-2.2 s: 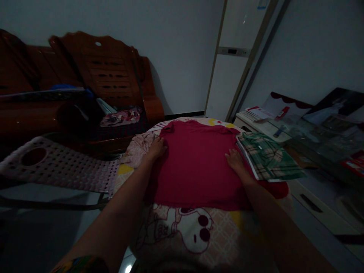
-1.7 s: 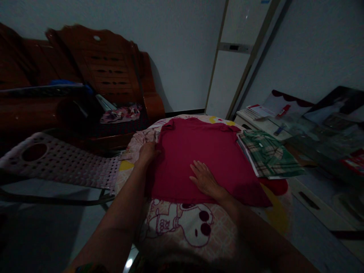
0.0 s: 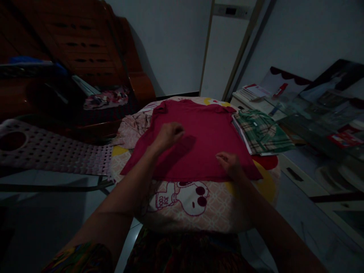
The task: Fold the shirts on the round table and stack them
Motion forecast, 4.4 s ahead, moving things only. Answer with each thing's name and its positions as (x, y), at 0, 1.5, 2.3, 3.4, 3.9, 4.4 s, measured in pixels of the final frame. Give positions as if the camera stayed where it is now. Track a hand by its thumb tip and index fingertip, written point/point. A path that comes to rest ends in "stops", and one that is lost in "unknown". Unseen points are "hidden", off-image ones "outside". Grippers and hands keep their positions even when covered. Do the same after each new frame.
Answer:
left hand: (183, 134)/(184, 135) (209, 173)/(209, 177) (208, 171)/(210, 173) (212, 179)/(211, 183) (211, 181)/(212, 183) (173, 135)/(174, 133)
right hand: (217, 158)/(216, 159) (225, 166)/(224, 165) (223, 176)/(218, 171) (239, 178)/(232, 174) (248, 180)/(242, 178) (207, 162)/(205, 165)

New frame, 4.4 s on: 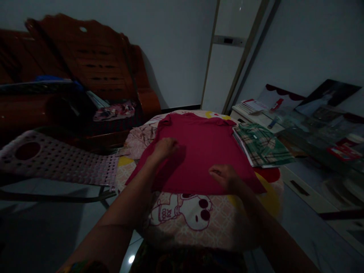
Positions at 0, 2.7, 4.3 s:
magenta T-shirt: (197, 151) (203, 150) (205, 152)
right hand: (210, 173)/(208, 176) (193, 182)/(186, 176) (193, 185)/(188, 173)

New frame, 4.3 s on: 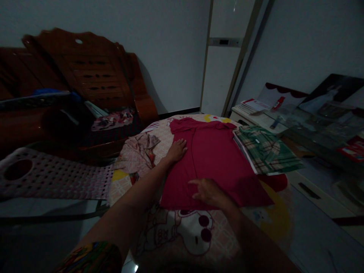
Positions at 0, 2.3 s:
right hand: (194, 198)/(187, 184) (223, 187)/(219, 186)

